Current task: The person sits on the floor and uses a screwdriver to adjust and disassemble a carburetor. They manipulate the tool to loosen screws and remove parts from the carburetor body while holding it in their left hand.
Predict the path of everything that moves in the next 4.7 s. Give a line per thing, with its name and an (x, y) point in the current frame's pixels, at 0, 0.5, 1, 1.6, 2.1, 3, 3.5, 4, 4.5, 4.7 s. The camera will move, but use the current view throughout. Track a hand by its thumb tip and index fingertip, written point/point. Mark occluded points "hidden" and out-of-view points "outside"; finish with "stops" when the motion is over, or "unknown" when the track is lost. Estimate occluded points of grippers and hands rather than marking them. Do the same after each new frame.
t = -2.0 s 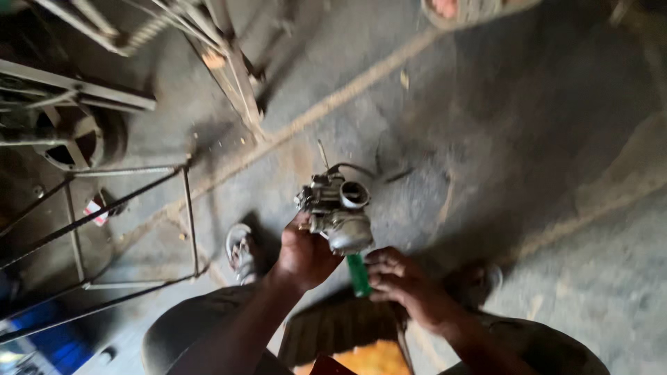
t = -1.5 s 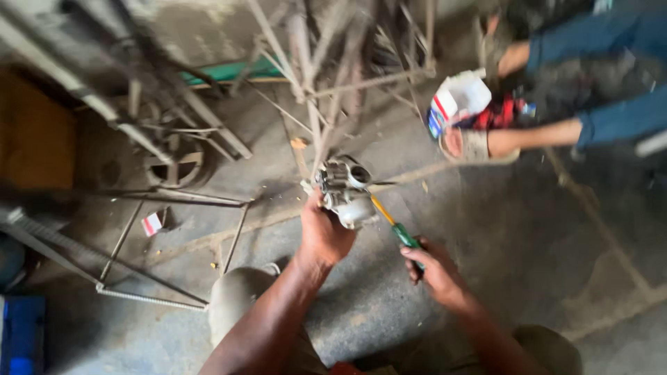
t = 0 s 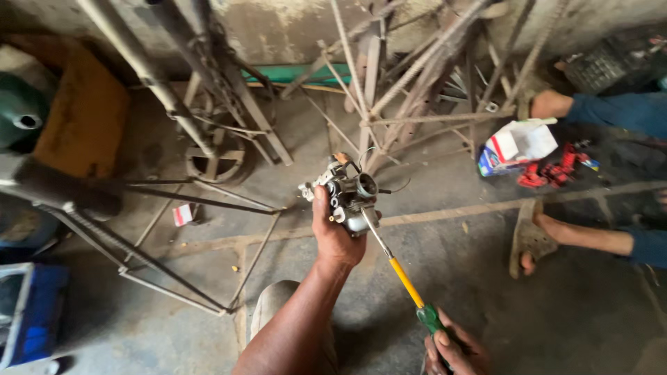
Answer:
metal carburetor: (346, 195) (364, 199) (343, 201) (338, 200) (335, 201) (335, 202) (331, 200) (347, 202) (339, 196) (354, 203)
green and yellow screwdriver: (412, 292) (424, 300) (409, 296) (414, 293) (415, 293) (413, 293) (404, 297) (400, 306) (407, 293) (405, 309)
left hand: (314, 191)/(346, 177) (335, 190)/(370, 184) (315, 193)/(347, 184) (308, 194)/(342, 185) (314, 195)/(335, 184) (314, 196)/(337, 187) (310, 204)/(324, 182) (332, 213)/(342, 185) (339, 200)/(330, 185) (361, 199)/(353, 189)
right hand: (443, 342)/(435, 314) (456, 349)/(449, 324) (442, 342)/(433, 319) (446, 339)/(435, 314) (448, 340)/(439, 316) (446, 341)/(436, 318) (446, 329)/(415, 329) (424, 331)/(398, 335) (417, 339)/(423, 301) (430, 335)/(403, 336)

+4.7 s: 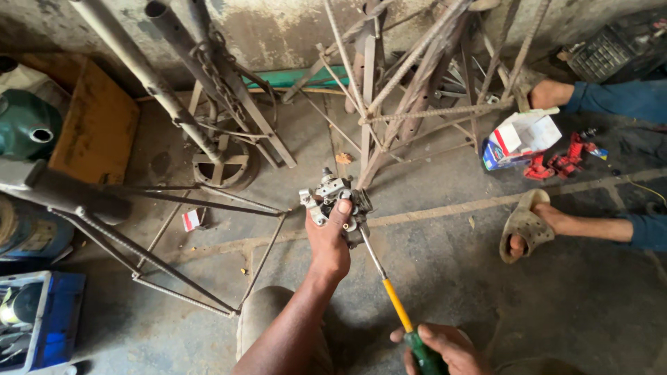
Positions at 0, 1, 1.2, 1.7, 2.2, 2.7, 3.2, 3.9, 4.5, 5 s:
metal carburetor: (337, 206) (371, 221) (374, 222) (385, 229) (390, 230) (398, 243) (410, 249) stops
green and yellow screwdriver: (398, 308) (405, 322) (406, 328) (407, 340) (411, 340) (456, 304) (467, 302) (466, 299) (465, 301) (457, 297)
left hand: (343, 202)/(335, 193) (390, 224)/(374, 209) (393, 225)/(377, 210) (405, 233)/(384, 216) (412, 236)/(388, 214) (403, 237)/(388, 223) (421, 253)/(402, 236) (419, 254)/(400, 239) (406, 251)/(398, 242) (405, 249)/(398, 240)
right hand: (424, 333)/(399, 336) (401, 326)/(392, 324) (417, 322)/(394, 328) (400, 324)/(391, 322) (400, 322)/(410, 316) (435, 283)/(434, 274) (436, 286)/(436, 279) (440, 282)/(436, 275) stops

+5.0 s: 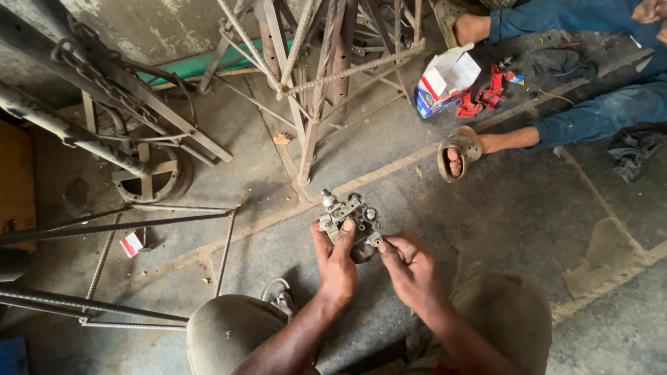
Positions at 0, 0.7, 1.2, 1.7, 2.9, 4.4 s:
metal carburetor: (351, 223) (352, 224) (316, 219) (243, 192) (245, 183) (253, 168)
green and yellow screwdriver: (403, 258) (414, 256) (393, 260) (366, 297) (370, 240) (346, 255)
small metal screw: hidden hidden (360, 243) hidden (335, 259) (335, 259)
left hand: (346, 225)/(339, 217) (350, 226)/(337, 217) (306, 213)/(302, 205) (221, 203)/(253, 178) (223, 185)/(255, 165) (255, 171)/(268, 158)
right hand: (383, 248)/(379, 242) (384, 249)/(383, 241) (367, 249)/(369, 248) (346, 274)/(353, 278) (369, 292)/(374, 251) (381, 277)/(353, 263)

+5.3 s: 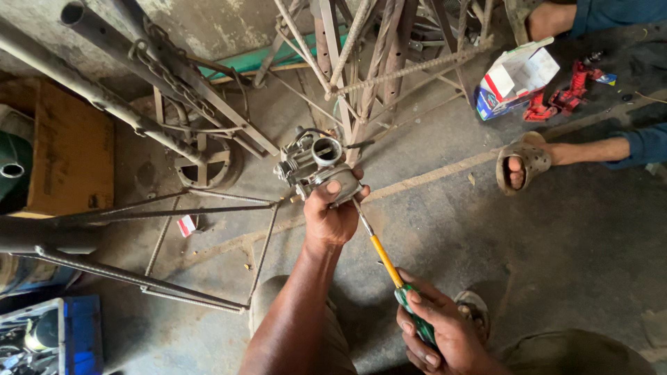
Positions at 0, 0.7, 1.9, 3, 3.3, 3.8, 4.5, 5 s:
metal carburetor: (320, 170) (310, 174) (355, 188) (360, 191) (369, 191) (365, 188) (353, 196) (360, 198)
green and yellow screwdriver: (393, 271) (392, 265) (411, 301) (400, 297) (400, 301) (427, 300) (402, 303) (402, 306)
left hand: (333, 186)/(340, 162) (329, 188)/(324, 163) (372, 202)/(372, 188) (377, 204)/(379, 191) (382, 205)/(382, 190) (380, 203)/(379, 190) (364, 203)/(365, 189) (370, 210)/(372, 196)
right hand: (416, 298)/(395, 275) (416, 276)/(395, 273) (400, 284)/(392, 284) (400, 267)/(389, 276) (399, 265)/(386, 276) (412, 269)/(410, 279) (387, 270)/(386, 281) (397, 272)/(386, 289)

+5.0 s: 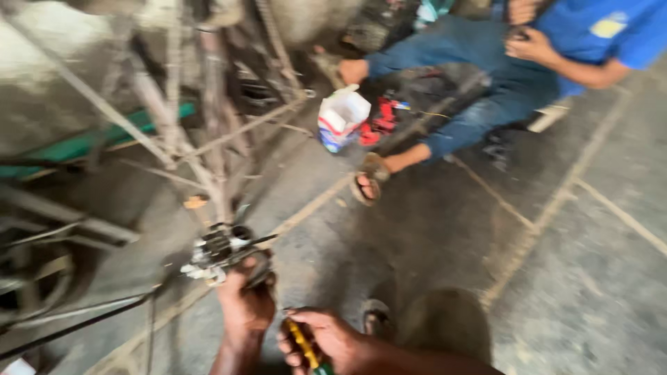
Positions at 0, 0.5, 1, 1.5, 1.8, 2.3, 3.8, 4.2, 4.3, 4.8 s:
metal carburetor: (229, 257) (246, 252) (247, 249) (268, 267) stops
green and yellow screwdriver: (303, 345) (312, 352) (321, 349) (320, 297) (324, 296) (314, 298) (310, 300) (319, 294) stops
left hand: (243, 265)/(242, 250) (256, 262)/(261, 251) (252, 255)/(259, 240) (246, 262)/(285, 255) (260, 263)/(287, 255) (254, 262)/(282, 255) (256, 260)/(279, 259) (258, 261)/(284, 257) stops
right hand: (288, 314)/(283, 336) (303, 312)/(296, 333) (304, 318)/(302, 326) (290, 292)/(296, 280) (299, 287)/(297, 279) (292, 287)/(287, 276) (295, 285)/(290, 278) (295, 294)/(301, 281) (296, 288)/(300, 279) (300, 289)/(295, 278)

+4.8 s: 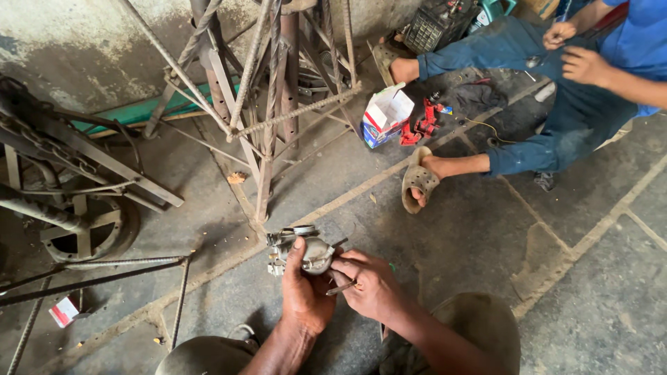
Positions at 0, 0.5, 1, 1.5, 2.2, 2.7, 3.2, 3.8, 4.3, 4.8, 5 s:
metal carburetor: (301, 252) (299, 251) (297, 251) (298, 249) (303, 246) (303, 247) (298, 251) (267, 253) (260, 252) (272, 235) (283, 239)
green and yellow screwdriver: (351, 283) (350, 283) (347, 282) (347, 273) (356, 277) (356, 280) (360, 272) (350, 306) (344, 315) (356, 217) hidden
left hand: (297, 243)/(319, 243) (295, 242)/(319, 244) (293, 241)/(313, 243) (292, 240)/(312, 242) (301, 238)/(317, 239) (308, 238)/(315, 238) (302, 243)/(309, 243) (270, 244)/(274, 243) (268, 254)/(273, 245) (284, 234)/(281, 227) (301, 236)/(294, 227)
right hand: (331, 274)/(328, 264) (332, 273)/(329, 263) (327, 274)/(327, 262) (327, 275)/(331, 260) (334, 267)/(332, 259) (337, 270)/(334, 261) (339, 263)/(340, 255) (331, 292)/(335, 298) (315, 296)/(327, 303) (338, 236)/(329, 192) (325, 277)/(321, 209)

